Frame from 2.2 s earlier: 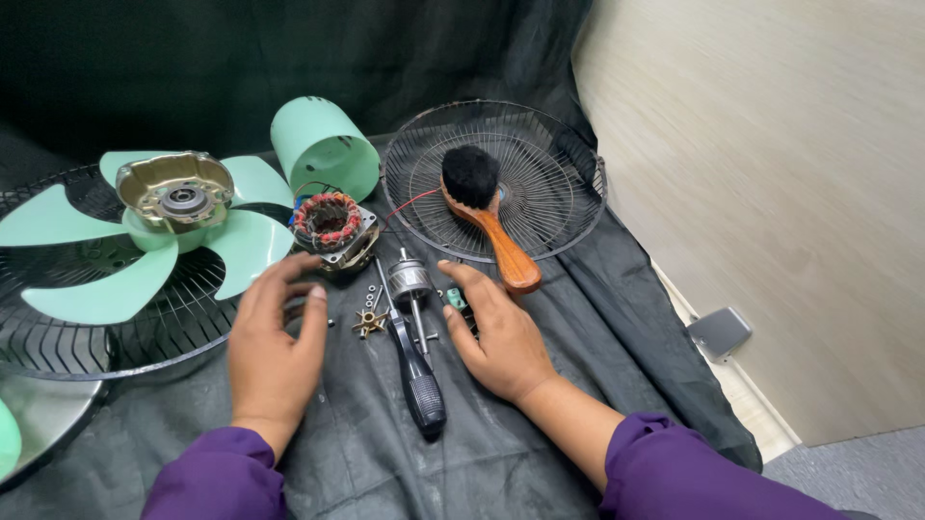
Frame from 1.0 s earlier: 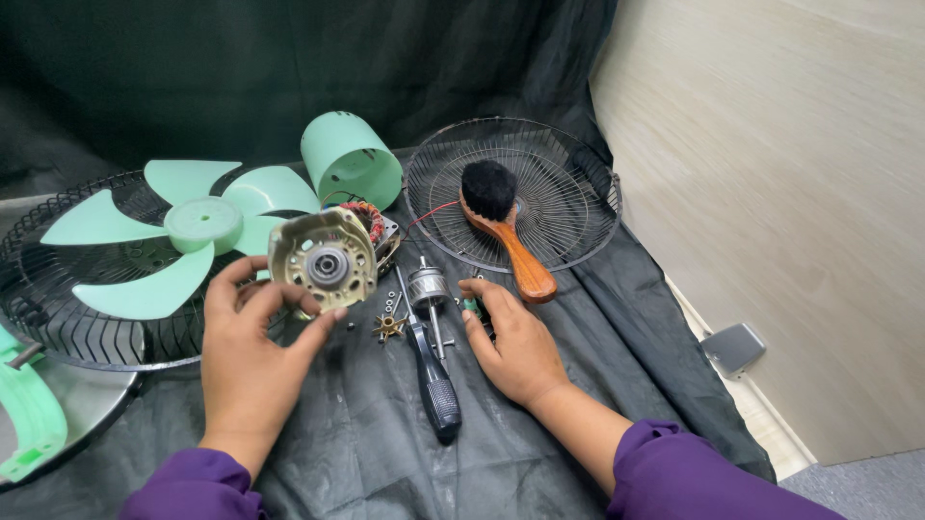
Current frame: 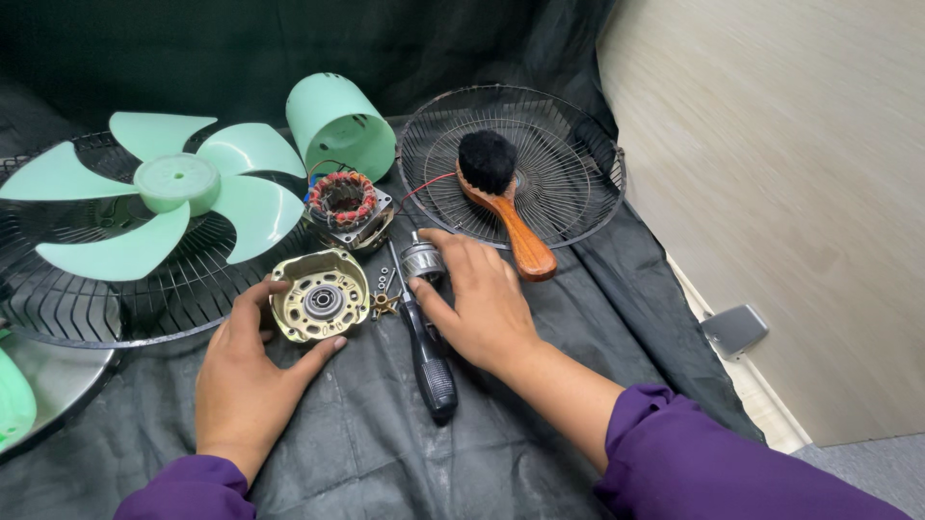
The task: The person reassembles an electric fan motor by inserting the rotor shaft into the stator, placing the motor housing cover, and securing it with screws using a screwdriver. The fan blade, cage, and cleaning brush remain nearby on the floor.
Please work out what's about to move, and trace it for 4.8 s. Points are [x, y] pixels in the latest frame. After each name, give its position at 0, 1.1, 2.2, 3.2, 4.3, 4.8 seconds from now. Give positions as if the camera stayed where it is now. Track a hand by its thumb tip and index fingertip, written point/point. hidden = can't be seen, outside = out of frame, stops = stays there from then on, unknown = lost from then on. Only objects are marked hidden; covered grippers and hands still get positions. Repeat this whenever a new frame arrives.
metal motor housing cover: [319, 296] [298, 281] [311, 230] [447, 193] stops
motor stator with windings and wires: [348, 211] [348, 211] [348, 211] [348, 211] [338, 214] [310, 208]
left hand: [341, 342]/[277, 286] [257, 304]/[228, 271] [269, 308]/[249, 283] [280, 310]/[256, 286] [292, 312]/[263, 285] [300, 322]/[255, 278]
right hand: [415, 286]/[427, 231] [315, 292]/[308, 262] [372, 194]/[336, 206] [365, 258]/[354, 216] [378, 254]/[354, 221] [359, 266]/[328, 222]

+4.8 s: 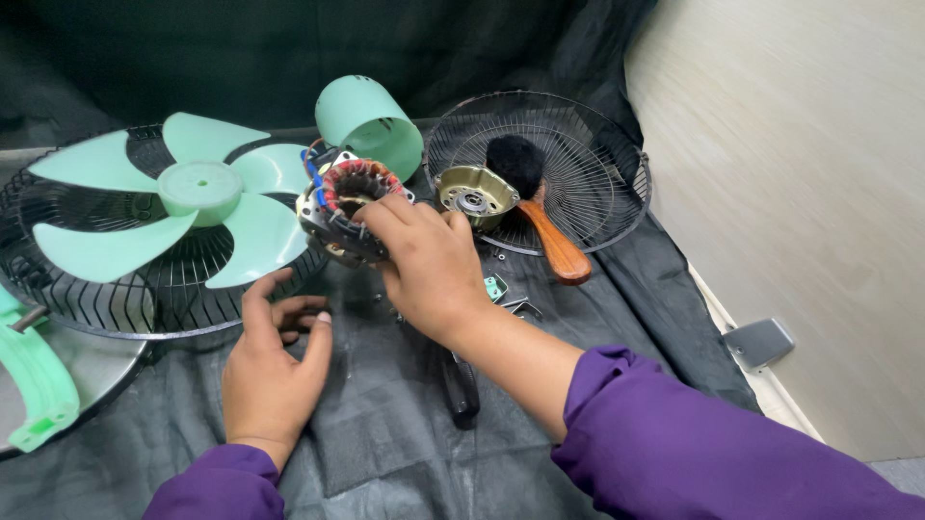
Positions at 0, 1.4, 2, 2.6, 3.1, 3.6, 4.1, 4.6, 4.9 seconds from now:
metal motor housing cover: [476, 196] [476, 196] [475, 187] [451, 181] [351, 243] [354, 269] stops
motor stator with windings and wires: [351, 207] [330, 308] [337, 308] [350, 290] [352, 313] [347, 325] [334, 317] stops
left hand: [325, 317]/[283, 272] [363, 349]/[262, 295] [371, 355]/[290, 282] [356, 336]/[286, 260] [359, 336]/[298, 274] [358, 334]/[303, 270] [363, 337]/[305, 270] [364, 336]/[307, 282] [360, 339]/[310, 279]
right hand: [385, 265]/[358, 221] [396, 309]/[377, 248] [424, 246]/[412, 221] [468, 157]/[453, 139] [414, 220]/[398, 198] [393, 227]/[378, 221] [350, 313]/[362, 218] [341, 317]/[369, 224] [357, 317]/[364, 228]

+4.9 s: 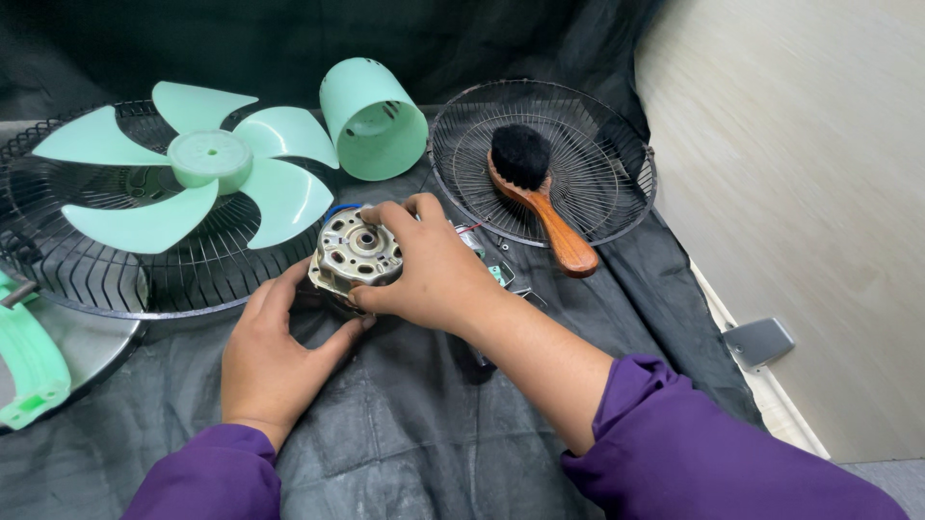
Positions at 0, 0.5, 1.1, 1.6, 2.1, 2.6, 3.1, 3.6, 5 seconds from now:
metal motor housing cover: [358, 250] [354, 250] [354, 251] [360, 252] [363, 251] [364, 252] [367, 253] [363, 252] [493, 177]
motor stator with windings and wires: [338, 298] [330, 297] [329, 296] [355, 299] [363, 300] [362, 299] [364, 298] [359, 298] [359, 264]
left hand: [361, 325]/[311, 264] [364, 321]/[308, 271] [360, 326]/[295, 239] [362, 324]/[334, 249] [365, 323]/[331, 244] [362, 324]/[326, 239] [365, 328]/[311, 239] [365, 323]/[286, 231] [355, 318]/[301, 247]
right hand: [359, 302]/[367, 213] [343, 300]/[370, 207] [350, 304]/[373, 209] [362, 314]/[396, 207] [438, 307]/[428, 270] [435, 267]/[429, 244] [436, 265]/[439, 247] [394, 231]/[405, 197] [434, 236]/[432, 204]

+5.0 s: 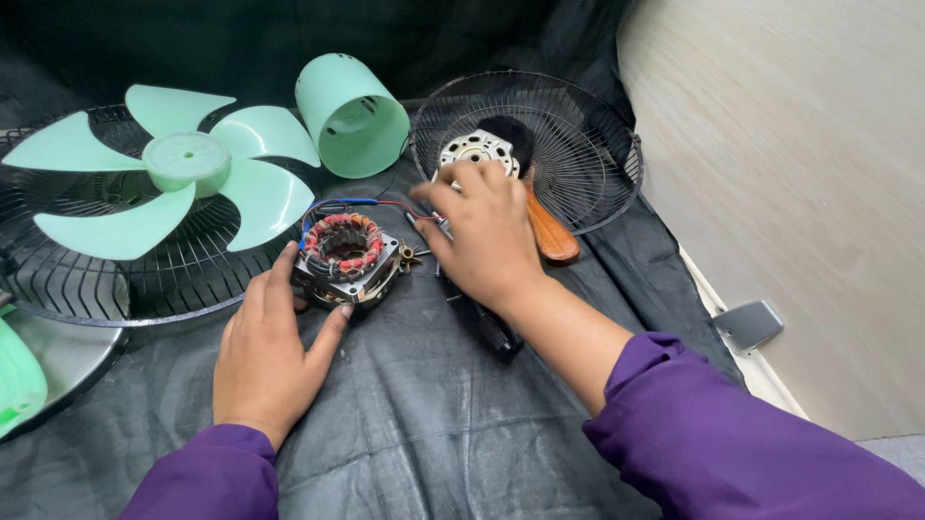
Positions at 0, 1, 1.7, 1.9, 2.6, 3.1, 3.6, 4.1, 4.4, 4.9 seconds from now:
motor stator with windings and wires: [347, 260] [349, 262] [349, 263] [347, 265] [312, 236] stops
small tan star-shaped impeller: [409, 256] hidden [502, 172] [495, 175] [499, 190] [495, 186] [489, 164] [495, 160] [495, 169] [481, 209]
left hand: [344, 314]/[287, 245] [345, 316]/[291, 246] [343, 318]/[290, 249] [344, 320]/[291, 250] [423, 281]/[384, 197] [457, 259]/[454, 222] [464, 265]/[455, 241] [465, 266]/[456, 241] [468, 268]/[456, 239] [463, 261]/[450, 236]
right hand: [421, 230]/[418, 198] [499, 280]/[501, 255] [463, 187]/[464, 166] [454, 187]/[454, 163] [448, 194]/[454, 185] [445, 199]/[449, 186] [481, 157]/[469, 125] [484, 169]/[468, 132] [484, 176]/[465, 140] [477, 217]/[459, 192]

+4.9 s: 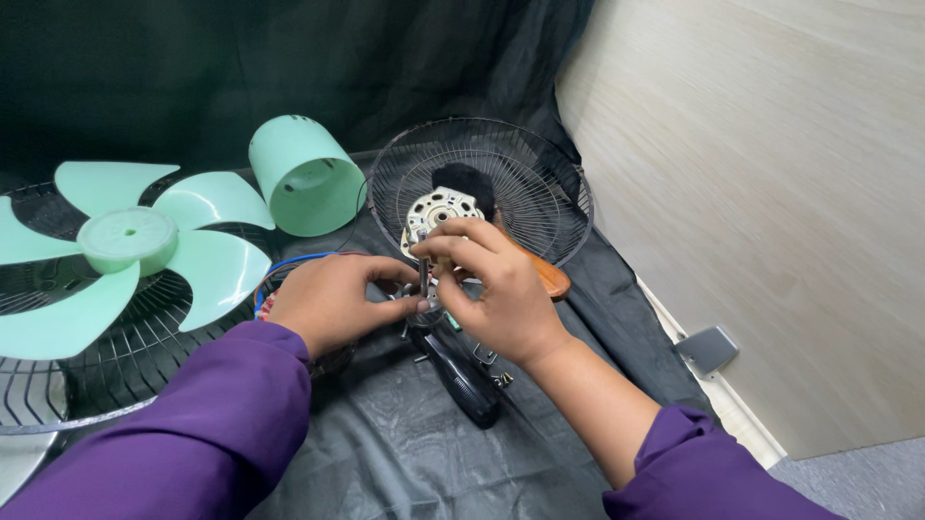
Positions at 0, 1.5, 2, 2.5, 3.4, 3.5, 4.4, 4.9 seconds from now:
small tan star-shaped impeller: [441, 263] [428, 269] [428, 280] [428, 289] [435, 289] [432, 287] [427, 290] [423, 293]
left hand: [428, 310]/[413, 283] [419, 312]/[411, 281] [415, 308]/[410, 275] [421, 307]/[411, 280] [427, 330]/[418, 275] [419, 326]/[415, 277] stops
right hand: [438, 269]/[418, 247] [419, 275]/[408, 246] [420, 312]/[411, 285] [424, 307]/[434, 262] [416, 291]/[422, 265] [418, 296]/[431, 276] [420, 316]/[435, 281] [415, 330]/[446, 322]

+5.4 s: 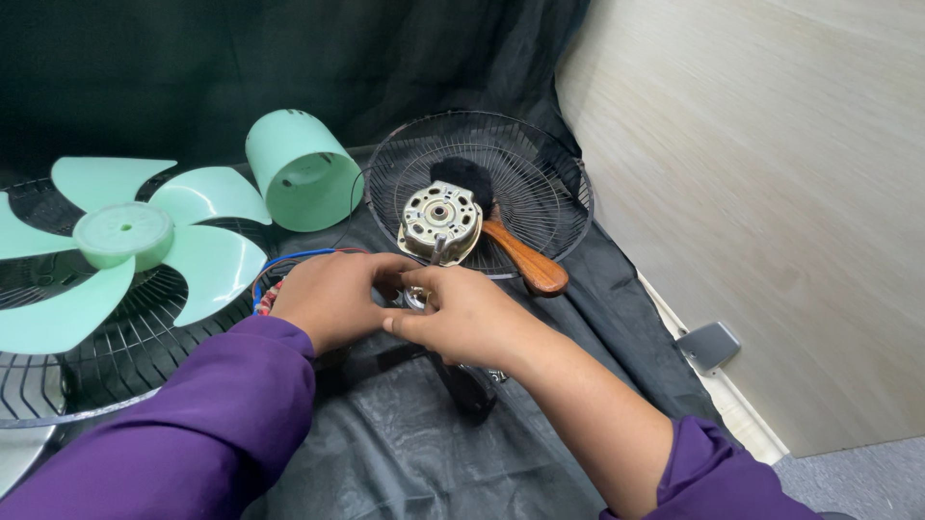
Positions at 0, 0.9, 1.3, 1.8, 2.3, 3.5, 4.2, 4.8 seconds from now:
left hand: [408, 319]/[413, 271] [424, 327]/[412, 272] [424, 322]/[412, 273] [422, 330]/[414, 274] [422, 330]/[416, 273] [419, 327]/[417, 276] [423, 332]/[421, 277] [428, 334]/[421, 278]
right hand: [391, 327]/[402, 281] [441, 311]/[433, 297] [437, 302]/[434, 286] [435, 297]/[447, 267] [422, 306]/[454, 294] [417, 309]/[437, 284] stops

